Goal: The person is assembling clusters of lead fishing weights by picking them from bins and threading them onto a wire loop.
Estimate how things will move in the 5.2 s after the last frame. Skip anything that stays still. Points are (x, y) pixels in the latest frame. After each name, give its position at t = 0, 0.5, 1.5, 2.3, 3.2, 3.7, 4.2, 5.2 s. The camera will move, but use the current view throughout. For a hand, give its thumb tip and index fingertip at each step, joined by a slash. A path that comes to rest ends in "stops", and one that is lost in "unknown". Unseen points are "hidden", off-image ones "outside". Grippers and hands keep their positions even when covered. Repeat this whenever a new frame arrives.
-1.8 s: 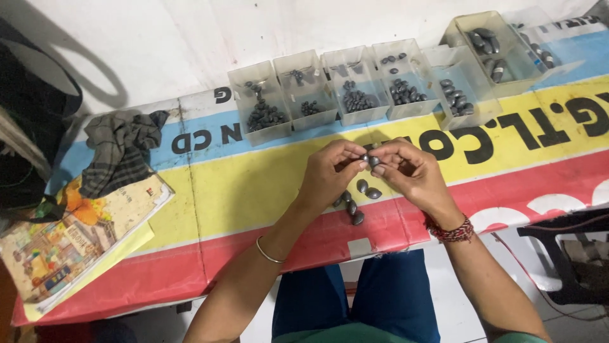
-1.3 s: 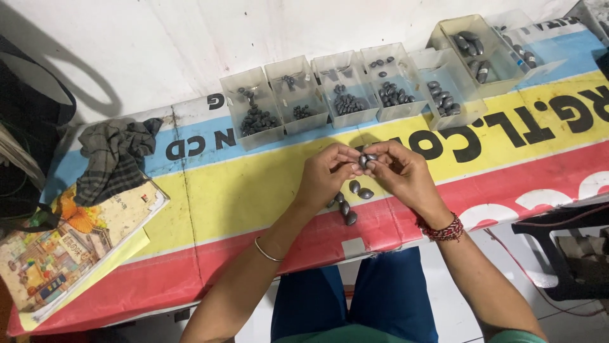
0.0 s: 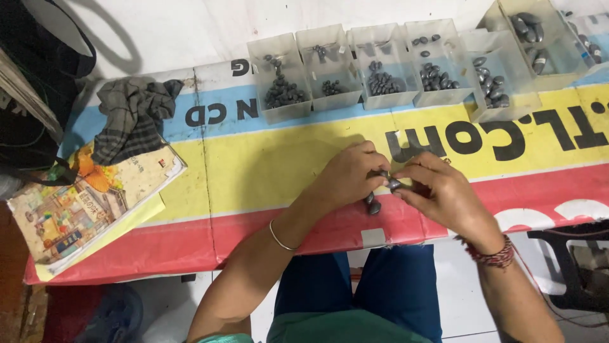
small oval lead weight: (383, 175) (389, 163) (396, 164) (467, 126) hidden hidden hidden hidden
small oval lead weight: (394, 184) (402, 168) (405, 166) (475, 126) hidden hidden hidden hidden
small oval lead weight: (369, 197) (369, 197) (369, 197) (369, 197) (369, 197) (369, 192) (386, 153) (386, 156)
left hand: (383, 183)/(385, 171) (389, 169)/(394, 154) (396, 168)/(397, 153) (399, 165)/(403, 154) (359, 173)/(360, 166) (353, 172)/(357, 168) (373, 154)/(378, 141) (374, 149)/(383, 130)
right hand: (399, 194)/(394, 178) (394, 176)/(400, 160) (399, 175)/(407, 154) (458, 130)/(466, 117) (368, 180)/(361, 177) (369, 187)/(364, 175) (384, 164)/(388, 143) (385, 165)/(384, 142)

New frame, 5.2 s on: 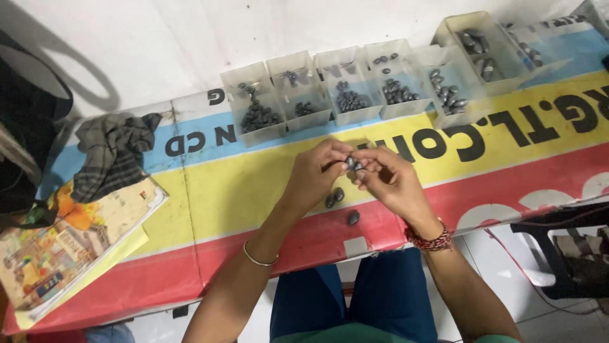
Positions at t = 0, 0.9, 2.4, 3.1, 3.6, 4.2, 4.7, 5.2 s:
small oval lead weight: (330, 201) (330, 201) (347, 163) (351, 164) (355, 168) (452, 100) hidden hidden
small oval lead weight: (339, 194) (339, 194) (361, 164) (363, 163) (364, 168) (459, 99) hidden hidden
small oval lead weight: (353, 218) (353, 218) (353, 218) (353, 218) (353, 218) (353, 218) (356, 207) (366, 186)
left hand: (346, 162)/(352, 143) (344, 194)/(342, 188) (351, 169)/(352, 156) (350, 169)/(352, 154) (353, 171)/(353, 157) (357, 211)/(355, 206) (353, 209)/(353, 204) (353, 175)/(354, 174)
right hand: (358, 176)/(354, 154) (460, 90)/(460, 88) (361, 172)/(362, 154) (361, 171)/(360, 154) (356, 175)/(357, 159) (453, 100)/(454, 94) (378, 199)/(374, 189) (362, 199)/(363, 181)

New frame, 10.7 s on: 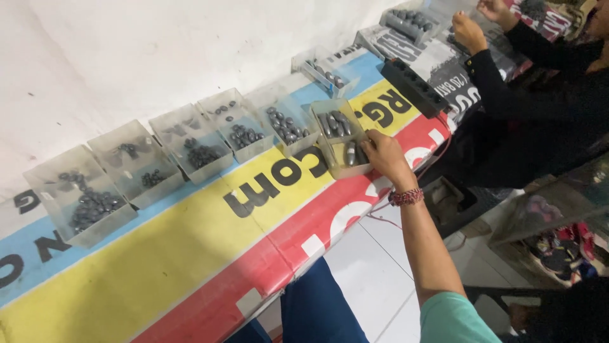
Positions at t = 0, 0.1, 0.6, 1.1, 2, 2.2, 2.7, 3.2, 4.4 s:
yellowish two-compartment plastic bin: (341, 139) (342, 139) (341, 136) (342, 136) (345, 143) (346, 162) (318, 213) (227, 230) (178, 250)
bunch of long lead sinkers: (336, 126) (335, 125) (335, 123) (335, 124) (340, 131) (342, 148) (307, 196) (220, 213) (179, 247)
left hand: outside/(107, 331) (97, 325)/(109, 313) (66, 323)/(79, 312) (115, 286)/(125, 282) (86, 284)/(93, 288) (137, 296)/(140, 301) (322, 300)/(269, 244) (293, 265)/(214, 228) (259, 258)/(197, 238)
right hand: (361, 144)/(361, 138) (360, 144)/(360, 139) (361, 142)/(361, 135) (361, 144)/(363, 139) (366, 142)/(370, 150) (366, 165)/(369, 167) (345, 209)/(345, 205) (262, 199)/(267, 206) (226, 263)/(206, 249)

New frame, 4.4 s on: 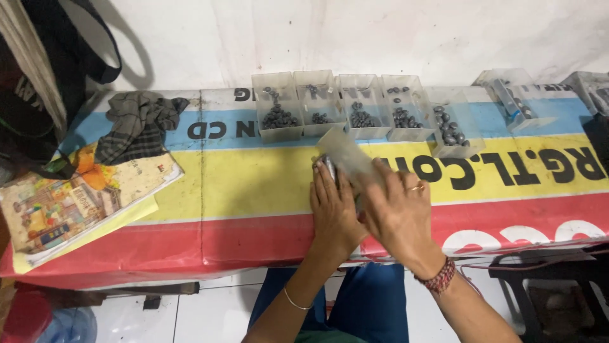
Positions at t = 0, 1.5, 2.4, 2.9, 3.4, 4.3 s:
yellowish two-compartment plastic bin: (350, 162) (492, 114) (491, 106) stops
bunch of long lead sinkers: (326, 169) (343, 162) (347, 180) (347, 193) stops
long lead sinker with label: hidden hidden hidden (346, 171) (351, 161) (359, 148)
left hand: (372, 216)/(343, 169) (381, 211)/(361, 171) (356, 205)/(328, 162) (341, 172)/(327, 158) (345, 159)/(334, 162) (342, 146)/(340, 144)
right hand: (366, 196)/(361, 176) (472, 155)/(479, 141) (486, 140)/(489, 125) (343, 160)/(340, 146) (351, 170)/(351, 156) (354, 160)/(356, 139)

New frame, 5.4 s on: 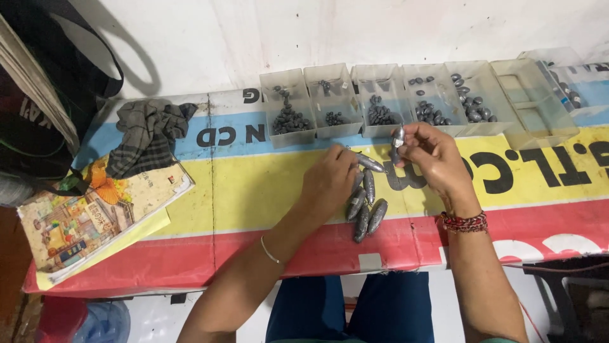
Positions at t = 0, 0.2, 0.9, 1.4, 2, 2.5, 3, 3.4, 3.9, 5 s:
long lead sinker with label: (397, 146) (399, 145) (412, 137) (403, 136) (402, 140) (397, 142) (385, 141) (397, 147) (539, 94) (545, 128)
long lead sinker with label: (369, 162) (372, 164) (387, 137) (382, 138) (380, 140) (377, 141) (372, 141) (387, 147) (532, 96) (530, 128)
left hand: (355, 171)/(353, 165) (362, 160)/(365, 158) (380, 140)/(387, 127) (376, 141)/(382, 123) (376, 144)/(382, 123) (373, 147)/(380, 125) (366, 149)/(368, 131) (383, 151)/(374, 131) (381, 152)/(387, 142) (346, 162)/(324, 171)
right hand: (400, 148)/(397, 137) (400, 146)/(396, 135) (411, 143)/(409, 116) (406, 150)/(408, 120) (404, 153)/(404, 123) (403, 154)/(402, 125) (369, 161)/(379, 131) (375, 159)/(379, 130) (522, 101)/(524, 89) (358, 173)/(345, 168)

